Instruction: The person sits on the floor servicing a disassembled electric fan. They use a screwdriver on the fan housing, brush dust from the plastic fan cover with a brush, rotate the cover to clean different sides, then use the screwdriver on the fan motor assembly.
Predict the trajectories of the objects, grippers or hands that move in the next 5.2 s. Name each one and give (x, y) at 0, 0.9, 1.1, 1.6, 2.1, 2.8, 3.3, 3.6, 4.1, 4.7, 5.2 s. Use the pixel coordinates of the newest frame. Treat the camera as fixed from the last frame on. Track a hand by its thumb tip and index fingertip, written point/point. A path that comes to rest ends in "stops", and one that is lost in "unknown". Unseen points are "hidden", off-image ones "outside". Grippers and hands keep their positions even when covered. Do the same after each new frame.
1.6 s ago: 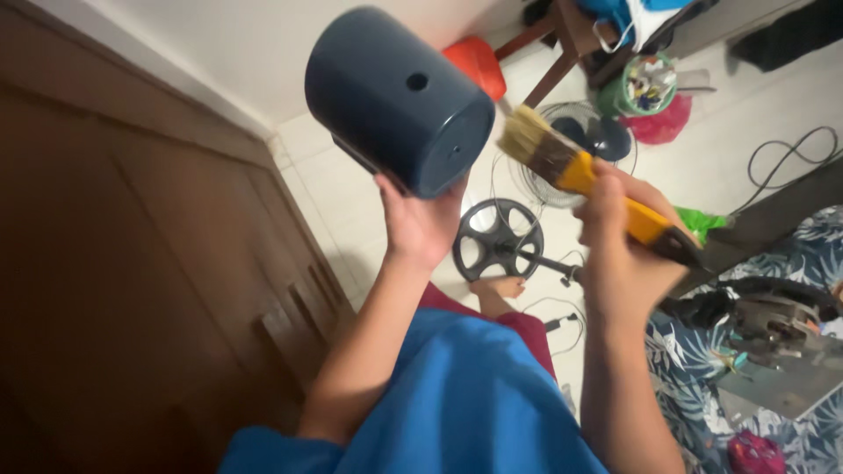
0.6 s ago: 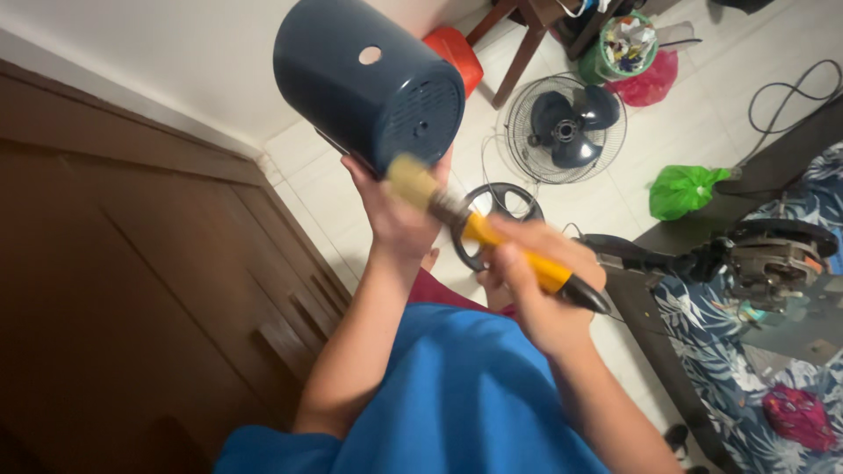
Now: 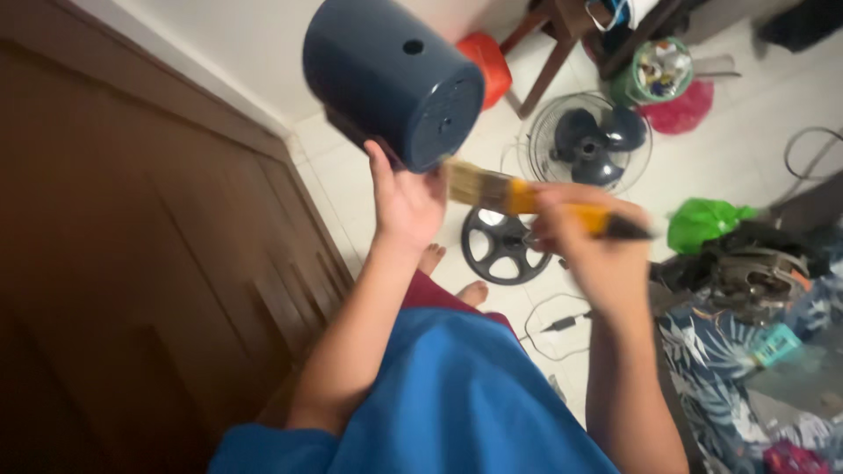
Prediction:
dark blue plastic fan motor cover: (393, 82) (403, 149) (407, 116) (457, 116) (433, 66) (287, 20) (228, 82) (215, 100) (211, 57) (235, 36) (217, 40)
paintbrush with yellow and black handle: (543, 201) (630, 170) (697, 137) (548, 34) outside (482, 108) (366, 87) (361, 74) (313, 22) (337, 29) (360, 42)
left hand: (365, 141)/(423, 114) (403, 187)/(324, 143) (309, 141)/(343, 85) (448, 155)/(375, 107) (356, 114)/(352, 49) (239, 65)/(295, 30) (259, 72)/(273, 48) (259, 83)/(270, 55) (236, 63)/(243, 25) (231, 66)/(233, 21) (226, 83)/(223, 31)
right hand: (562, 196)/(552, 188) (673, 173)/(652, 169) (767, 191)/(709, 162) (583, 70)/(567, 42) outside (514, 149)/(510, 115) (367, 101)/(351, 55) (375, 112)/(370, 57) (312, 29)/outside (347, 23)/(343, 12) (371, 55)/(374, 46)

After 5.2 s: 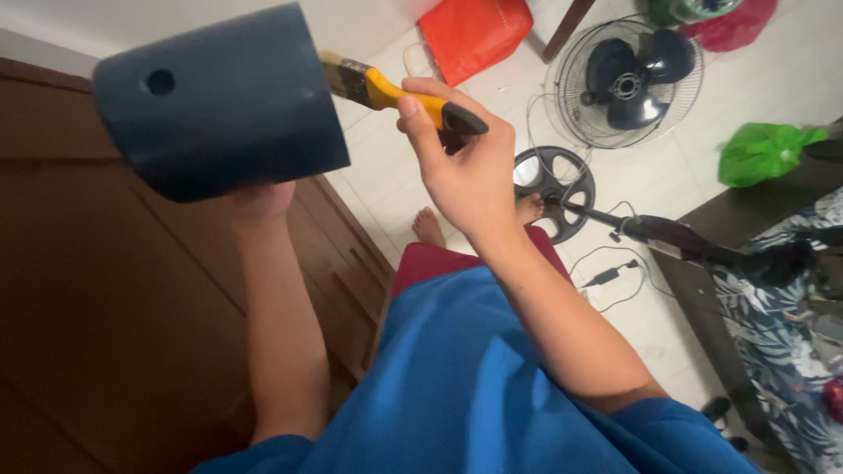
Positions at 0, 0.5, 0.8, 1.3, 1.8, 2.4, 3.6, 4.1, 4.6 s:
dark blue plastic fan motor cover: (221, 105) (205, 112) (237, 103) (200, 96) (185, 100) (191, 101) (204, 101) (197, 108) (231, 102)
paintbrush with yellow and black handle: (393, 96) (480, 75) (469, 127) (289, 151) (301, 150) (310, 166) (328, 131) (313, 135) (334, 126)
left hand: (244, 157)/(225, 88) (261, 132)/(247, 99) (211, 156)/(234, 100) (200, 160)/(241, 104) (177, 181)/(210, 116) (201, 178)/(223, 118) (221, 175)/(191, 110) (205, 185)/(201, 112) (224, 170)/(218, 104)
right hand: (409, 113)/(408, 94) (502, 93)/(503, 66) (495, 153)/(490, 122) (336, 162)/(299, 164) (341, 193)/(321, 139) (342, 204)/(317, 161) (325, 146)/(309, 108) (318, 146)/(304, 109) (333, 137)/(322, 109)

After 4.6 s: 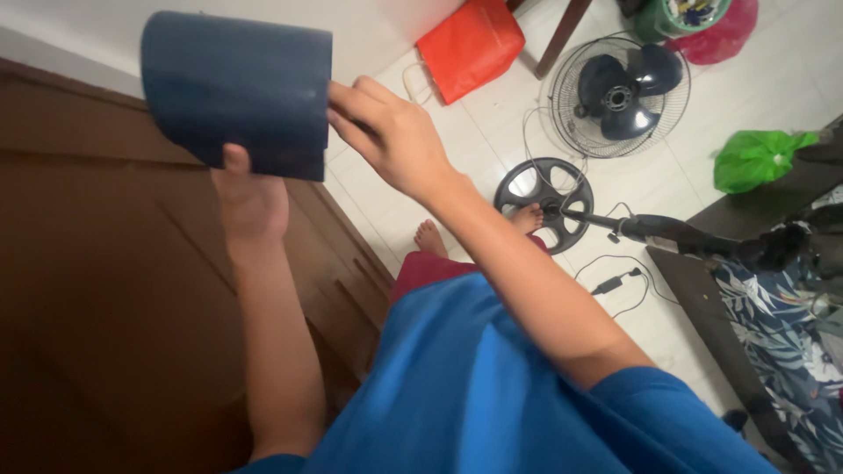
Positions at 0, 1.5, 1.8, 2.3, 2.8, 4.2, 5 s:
dark blue plastic fan motor cover: (240, 95) (213, 110) (227, 98) (199, 97) (205, 96) (195, 81) (212, 77)
paintbrush with yellow and black handle: (335, 111) (415, 220) (293, 140) (299, 158) (317, 130) (425, 133) (251, 111)
left hand: (232, 155)/(228, 99) (300, 144)/(297, 142) (187, 159)/(236, 96) (161, 167)/(201, 102) (180, 156)/(192, 97) (155, 127)/(200, 69) (166, 130)/(220, 67)
right hand: (334, 122)/(323, 94) (462, 256)/(441, 223) (306, 185)/(290, 127) (324, 190)/(308, 146) (332, 153)/(321, 118) (452, 152)/(441, 115) (298, 125)/(287, 92)

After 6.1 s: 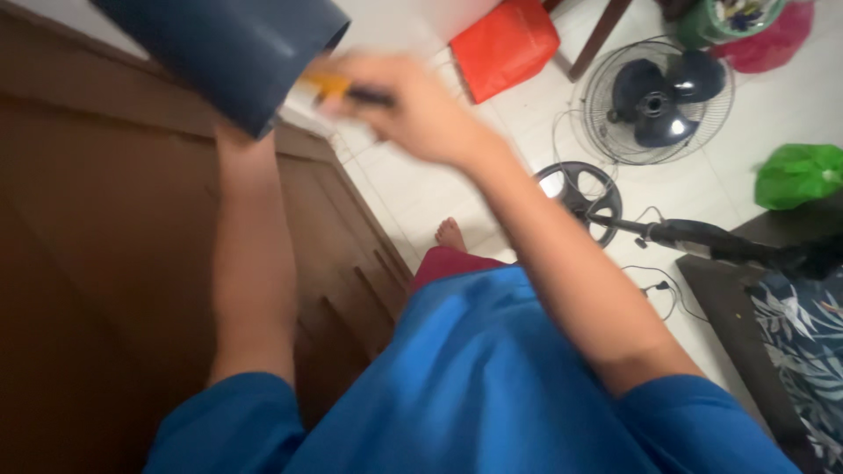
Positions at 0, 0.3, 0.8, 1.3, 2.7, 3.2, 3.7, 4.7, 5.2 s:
dark blue plastic fan motor cover: (227, 47) (189, 45) (157, 44) (167, 58) (437, 84) (417, 71) (377, 65) (346, 64) (297, 66)
paintbrush with yellow and black handle: (323, 82) (308, 59) (318, 132) (451, 108) outside outside (643, 18) (444, 59) (385, 74)
left hand: (168, 21)/outside (159, 16)/outside (145, 9)/outside (208, 34)/(219, 6) (384, 99)/(441, 76) (319, 56)/(393, 56) (303, 91)/(354, 56) (295, 114)/(316, 63) (251, 109)/(262, 64)
right hand: (326, 113)/(305, 66) (329, 107)/(305, 54) (351, 152)/(315, 115) (462, 123)/(455, 102) (552, 49)/(541, 15) (453, 45)/outside (639, 28)/(613, 14) (451, 71)/(441, 64) (424, 71)/(410, 73)

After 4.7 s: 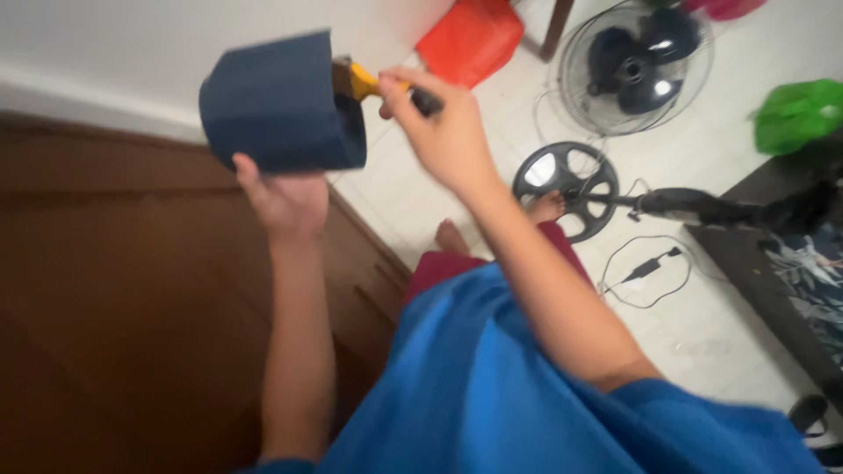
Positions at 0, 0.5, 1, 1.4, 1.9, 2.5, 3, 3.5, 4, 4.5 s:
dark blue plastic fan motor cover: (282, 105) (240, 114) (219, 111) (216, 110) (211, 107) (239, 104) (227, 96) (228, 88) (173, 109) (215, 97)
paintbrush with yellow and black handle: (369, 86) (320, 108) (328, 88) (357, 90) (411, 104) (293, 162) (308, 119) (283, 147) (348, 130) (420, 119)
left hand: (238, 163)/(256, 109) (200, 165)/(209, 118) (172, 161)/(190, 114) (168, 155)/(183, 109) (144, 150)/(179, 93) (147, 133)/(190, 80) (130, 93)/(176, 51) (86, 66)/(120, 11) (116, 69)/(148, 21) (153, 97)/(179, 47)
right hand: (376, 96)/(369, 89) (356, 99)/(346, 102) (337, 87)/(329, 82) (353, 106)/(352, 88) (425, 134)/(425, 112) (316, 187)/(280, 152) (331, 160)/(300, 126) (306, 156)/(274, 130) (400, 162)/(370, 137) (448, 132)/(438, 114)

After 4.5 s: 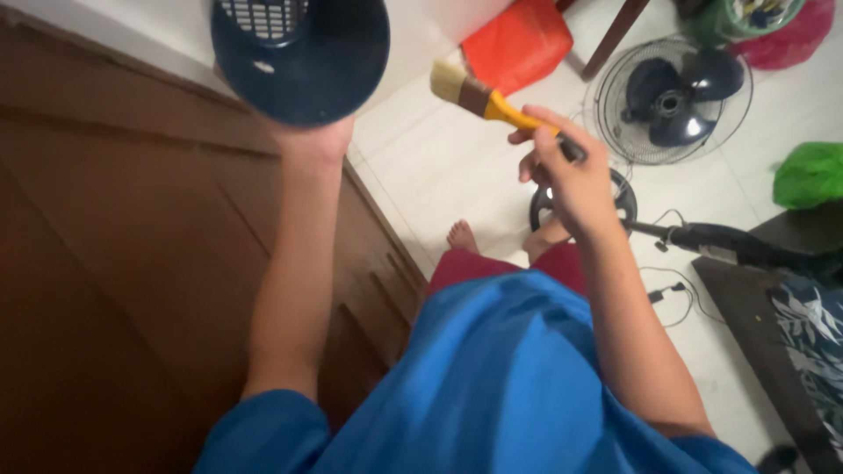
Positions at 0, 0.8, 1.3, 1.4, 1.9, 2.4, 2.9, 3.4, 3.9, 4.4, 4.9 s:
dark blue plastic fan motor cover: (300, 53) (288, 58) (362, 69) (353, 76) (352, 80) (384, 91) (398, 95) (404, 132) (475, 148) (418, 109) (414, 96)
paintbrush with yellow and black handle: (507, 112) (497, 110) (380, 56) (392, 49) (505, 55) (448, 48) (480, 33) (669, 117) (716, 141) (643, 159) (667, 141)
left hand: (242, 41)/outside (299, 77)/(322, 24) (306, 113)/(355, 67) (307, 124)/(343, 77) (291, 137)/(332, 96) (316, 146)/(365, 106) (324, 143)/(379, 107) (380, 178)/(327, 93) (485, 216)/(421, 125) (472, 168)/(433, 114) (466, 155)/(427, 120)
right hand: (536, 130)/(524, 111) (553, 149)/(537, 112) (402, 39)/(380, 46) (445, 36)/(418, 41) (541, 80)/(516, 52) (467, 84)/(464, 42) (493, 49)/(498, 26) (721, 105)/(683, 105) outside/(760, 130) (668, 164)/(658, 140) (743, 153)/(702, 137)

